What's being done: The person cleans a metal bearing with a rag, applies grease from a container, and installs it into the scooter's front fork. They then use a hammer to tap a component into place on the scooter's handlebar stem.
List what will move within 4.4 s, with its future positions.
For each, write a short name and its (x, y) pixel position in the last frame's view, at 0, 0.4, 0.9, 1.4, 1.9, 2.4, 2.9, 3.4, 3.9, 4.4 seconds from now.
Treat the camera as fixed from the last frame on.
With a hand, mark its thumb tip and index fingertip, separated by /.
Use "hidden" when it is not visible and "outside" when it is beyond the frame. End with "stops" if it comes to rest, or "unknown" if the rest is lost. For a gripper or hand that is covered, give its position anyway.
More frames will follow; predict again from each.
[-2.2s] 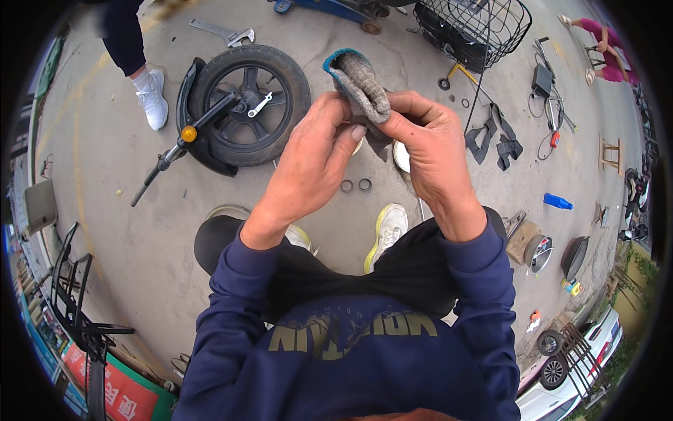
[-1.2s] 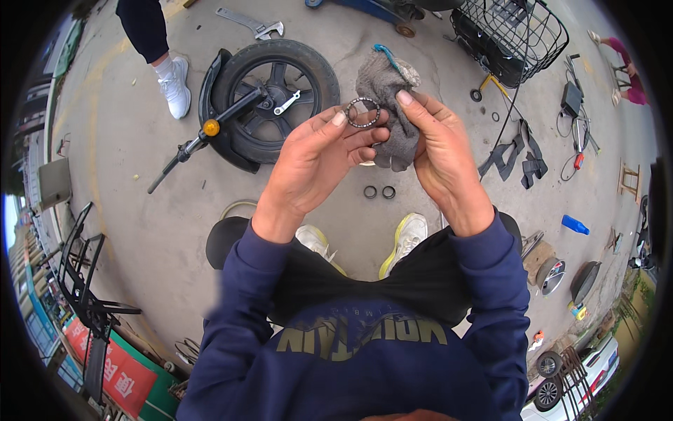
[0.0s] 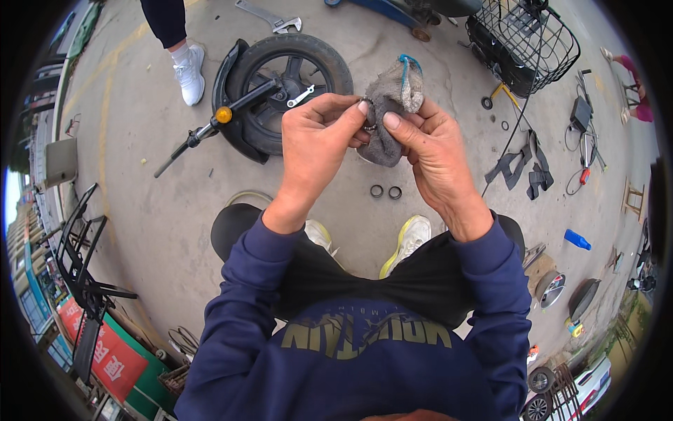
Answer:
metal ball bearing ring: (369, 116) (372, 103) (369, 100) (372, 93) (372, 85) (342, 87) (309, 91) (274, 98) (277, 101) (327, 95)
gray glove rag with blue trim: (391, 109) (416, 108) (403, 98) (428, 94) (414, 91) (445, 133) (430, 215) stops
left hand: (366, 104)/(364, 102) (365, 95)/(368, 97) (371, 96)/(366, 89) (363, 92)/(366, 98) (361, 93)/(369, 93) (323, 67)/(331, 61) (312, 80)/(308, 64) (246, 91)/(245, 70) (253, 100)/(254, 87) (322, 119)/(306, 67)
right hand: (394, 107)/(383, 97) (411, 97)/(404, 88) (387, 109)/(385, 92) (414, 96)/(412, 86) (405, 92)/(407, 82) (462, 138)/(462, 131) (436, 181)/(452, 162) (365, 155)/(379, 129) (362, 159)/(375, 139) (518, 129)/(430, 102)

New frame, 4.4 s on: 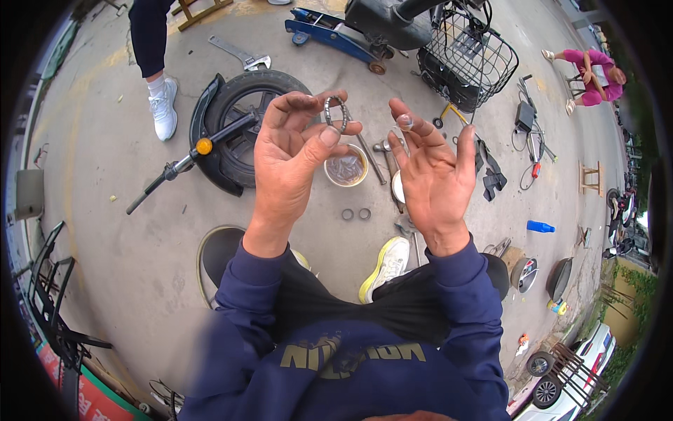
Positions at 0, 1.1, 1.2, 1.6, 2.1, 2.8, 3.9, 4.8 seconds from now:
metal ball bearing ring: (335, 115) (397, 142) (396, 145) (391, 142) (393, 147) (387, 137) (379, 125) (375, 121)
left hand: (335, 132)/(316, 93) (395, 172)/(385, 114) (394, 173)/(386, 116) (390, 168)/(385, 115) (391, 170)/(381, 122) (372, 150)/(380, 137) (350, 134)/(372, 128) (346, 135)/(364, 121)
right hand: (470, 132)/(405, 120) (507, 177)/(422, 135) (508, 177)/(419, 132) (508, 172)/(415, 132) (502, 166)/(412, 125) (495, 154)/(416, 115) (463, 201)/(402, 120) (443, 228)/(392, 129)

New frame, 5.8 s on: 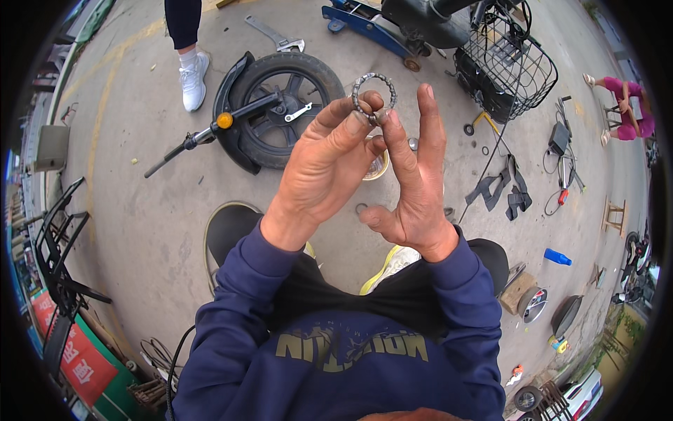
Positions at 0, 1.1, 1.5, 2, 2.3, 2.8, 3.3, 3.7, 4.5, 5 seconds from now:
metal ball bearing ring: (373, 96) (379, 99) (388, 112) (396, 122) (400, 123) (394, 127) (393, 124) (393, 134) (392, 132) (383, 119)
left hand: (352, 120)/(353, 96) (361, 123)/(367, 93) (373, 128)/(380, 112) (390, 130)/(389, 96) (393, 131)/(394, 98) (387, 127)/(394, 105) (384, 127)/(390, 106) (391, 127)/(393, 117) (384, 130)/(394, 122) (368, 121)/(388, 111)
right hand: (352, 222)/(382, 112) (469, 182)/(406, 111) (510, 173)/(410, 101) (477, 187)/(399, 105) (493, 188)/(409, 107) (446, 214)/(410, 111) (402, 230)/(409, 119) (449, 187)/(408, 112) (445, 171)/(400, 108) (446, 182)/(395, 118)

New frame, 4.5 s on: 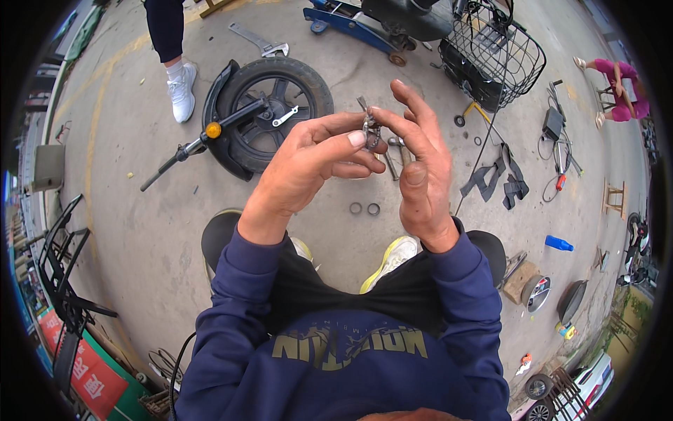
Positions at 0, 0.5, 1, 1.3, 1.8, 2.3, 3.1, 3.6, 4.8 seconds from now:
metal ball bearing ring: (371, 131) (360, 118) (350, 109) (358, 112) (375, 122) (377, 127) (373, 144) (358, 132) (354, 135)
left hand: (361, 130)/(374, 120) (343, 122)/(366, 109) (333, 118)/(356, 90) (363, 135)/(354, 91) (374, 143)/(369, 101) (369, 144)/(374, 105) (365, 169)/(377, 120) (358, 162)/(356, 103) (353, 162)/(350, 110)
right hand: (420, 168)/(376, 106) (422, 179)/(370, 117) (374, 203)/(369, 120) (418, 147)/(395, 102) (397, 127)/(406, 98) (394, 129)/(403, 100) (402, 132)/(397, 98) (396, 200)/(380, 122) (380, 241)/(374, 141)

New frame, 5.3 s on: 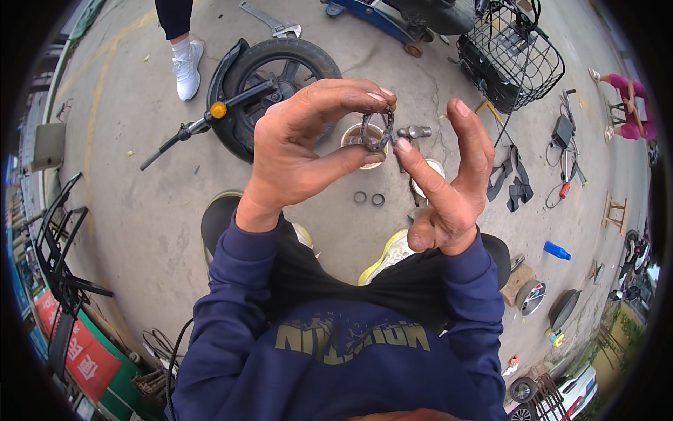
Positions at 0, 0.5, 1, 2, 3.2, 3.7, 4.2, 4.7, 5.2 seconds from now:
metal ball bearing ring: (377, 128) (381, 133) (360, 107) (281, 78) (373, 138) (370, 139) (373, 140) (370, 125) (373, 125)
left hand: (371, 158)/(377, 102) (367, 158)/(380, 107) (359, 139)/(353, 71) (284, 105)/(266, 50) (365, 170)/(375, 94) (360, 172)/(370, 97) (364, 172)/(374, 102) (346, 134)/(375, 89) (350, 128)/(374, 89)
right hand: (397, 251)/(399, 141) (390, 251)/(393, 139) (406, 141)/(419, 94) (365, 159)/(359, 145) (420, 182)/(393, 142) (422, 175)/(393, 144) (420, 163)/(387, 141) (431, 164)/(415, 118) (420, 165)/(399, 109)

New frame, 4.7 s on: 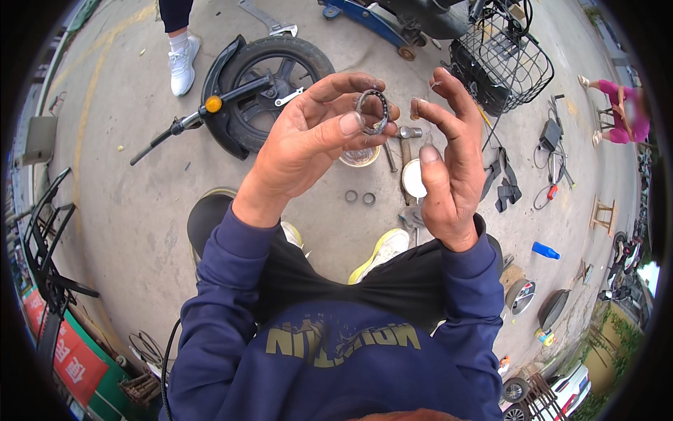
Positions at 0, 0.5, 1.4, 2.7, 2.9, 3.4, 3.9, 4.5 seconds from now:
left hand: (351, 117)/(376, 80) (354, 113)/(375, 80) (361, 127)/(375, 86) (351, 116)/(366, 79) (338, 104)/(362, 75) (338, 101)/(373, 83) (351, 110)/(373, 91) (348, 106)/(374, 86)
right hand: (428, 151)/(415, 105) (418, 153)/(399, 98) (415, 150)/(389, 115) (422, 150)/(398, 130) (425, 158)/(400, 139) (407, 168)/(398, 93) (395, 152)/(406, 84) (384, 179)/(396, 102)

